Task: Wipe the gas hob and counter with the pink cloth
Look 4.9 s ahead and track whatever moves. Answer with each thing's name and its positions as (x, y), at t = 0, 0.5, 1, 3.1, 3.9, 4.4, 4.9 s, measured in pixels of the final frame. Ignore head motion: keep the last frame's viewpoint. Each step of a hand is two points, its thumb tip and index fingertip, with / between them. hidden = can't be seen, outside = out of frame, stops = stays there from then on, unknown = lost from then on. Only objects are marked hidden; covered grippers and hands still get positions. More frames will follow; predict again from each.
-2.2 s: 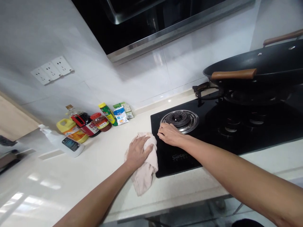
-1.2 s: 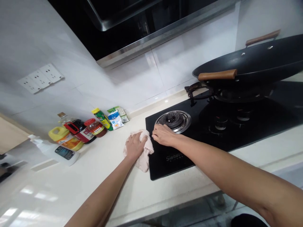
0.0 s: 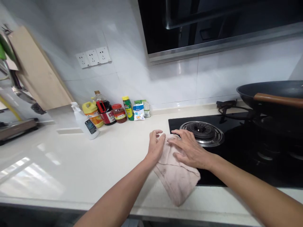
pink cloth: (176, 168) (178, 148) (187, 161) (182, 127) (235, 162) (200, 135) (180, 120)
left hand: (163, 135)/(162, 133) (165, 137)/(166, 135) (163, 136)/(165, 136) (167, 138)/(165, 137) (169, 143)/(169, 147) (175, 151)/(174, 152) (178, 155)/(176, 146)
right hand: (175, 156)/(167, 144) (177, 145)/(173, 142) (175, 157)/(180, 153) (175, 125)/(178, 124) (225, 156)/(223, 151) unknown

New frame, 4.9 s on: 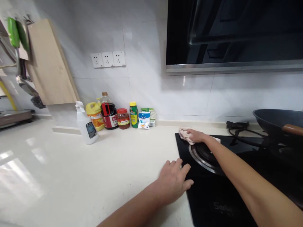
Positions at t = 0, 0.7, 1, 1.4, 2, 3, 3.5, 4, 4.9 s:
pink cloth: (189, 136) (200, 189) (244, 186) (226, 176) (181, 177) (198, 174) (196, 180) (191, 181) (174, 169)
left hand: (192, 182)/(190, 169) (183, 165)/(182, 161) (188, 169)/(186, 168) (185, 165)/(184, 164) (183, 163)/(184, 160) (187, 165)/(186, 156) (188, 165)/(188, 158) (192, 179)/(184, 157) (174, 171)/(176, 157)
right hand: (190, 137)/(186, 134) (205, 205)/(193, 187) (244, 192)/(237, 179) (223, 186)/(218, 173) (178, 185)/(169, 166) (194, 183)/(187, 165) (193, 175)/(180, 163) (195, 172)/(183, 159) (199, 157)/(195, 156)

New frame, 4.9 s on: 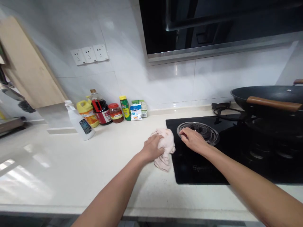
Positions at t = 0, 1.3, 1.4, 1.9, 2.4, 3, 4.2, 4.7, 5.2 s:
pink cloth: (162, 148) (154, 145) (155, 145) (159, 152) (159, 152) (158, 151) (157, 146) (150, 170) (151, 141)
left hand: (162, 150)/(164, 139) (156, 144)/(156, 134) (158, 147)/(157, 135) (170, 155)/(164, 140) (169, 156)/(163, 140) (169, 153)/(162, 137) (165, 141)/(160, 138) (158, 161)/(154, 153) (158, 135)/(153, 128)
right hand: (183, 136)/(180, 136) (176, 140)/(175, 142) (176, 141)/(175, 142) (175, 143)/(174, 142) (175, 145)/(175, 143) (172, 140)/(172, 139) (174, 141)/(174, 140) (174, 143)/(174, 142) (173, 141)/(173, 139)

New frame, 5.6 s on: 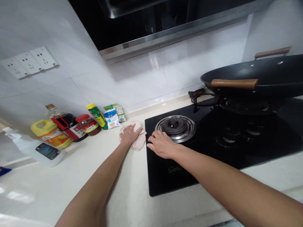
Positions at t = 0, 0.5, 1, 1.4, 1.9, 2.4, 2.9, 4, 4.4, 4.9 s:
pink cloth: (134, 136) (133, 154) (108, 192) (114, 164) (129, 136) (131, 137) (115, 171) (108, 158) (113, 145) (116, 147)
left hand: (141, 129)/(135, 125) (139, 146)/(135, 139) (114, 178)/(115, 166) (119, 152)/(116, 146) (135, 127)/(129, 125) (136, 129)/(131, 128) (120, 160)/(117, 152) (113, 148)/(109, 145) (119, 136)/(113, 136) (122, 138)/(116, 137)

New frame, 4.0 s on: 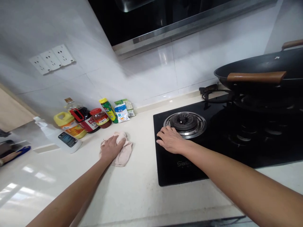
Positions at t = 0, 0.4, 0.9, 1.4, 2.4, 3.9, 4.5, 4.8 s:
pink cloth: (118, 149) (123, 137) (125, 139) (139, 143) (152, 148) (160, 166) (150, 152) (154, 160)
left hand: (123, 140)/(119, 137) (128, 129)/(122, 129) (131, 131)/(125, 130) (145, 135)/(138, 132) (151, 134)/(152, 135) (173, 154)/(171, 139) (156, 141)/(154, 135) (166, 148)/(163, 136)
right hand: (157, 140)/(159, 138) (157, 140)/(158, 138) (157, 139)/(158, 137) (157, 139)/(158, 137) (159, 133)/(160, 136) (153, 138)/(155, 142) (154, 139)/(151, 138) (154, 137)/(152, 137)

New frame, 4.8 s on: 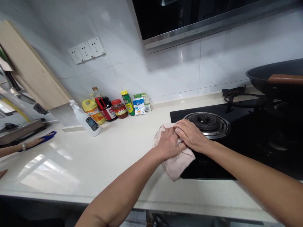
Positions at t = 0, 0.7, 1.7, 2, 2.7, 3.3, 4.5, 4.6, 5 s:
left hand: (186, 143)/(182, 131) (183, 140)/(180, 130) stops
right hand: (177, 130)/(173, 130) (175, 133)/(171, 132) (174, 136)/(170, 131) stops

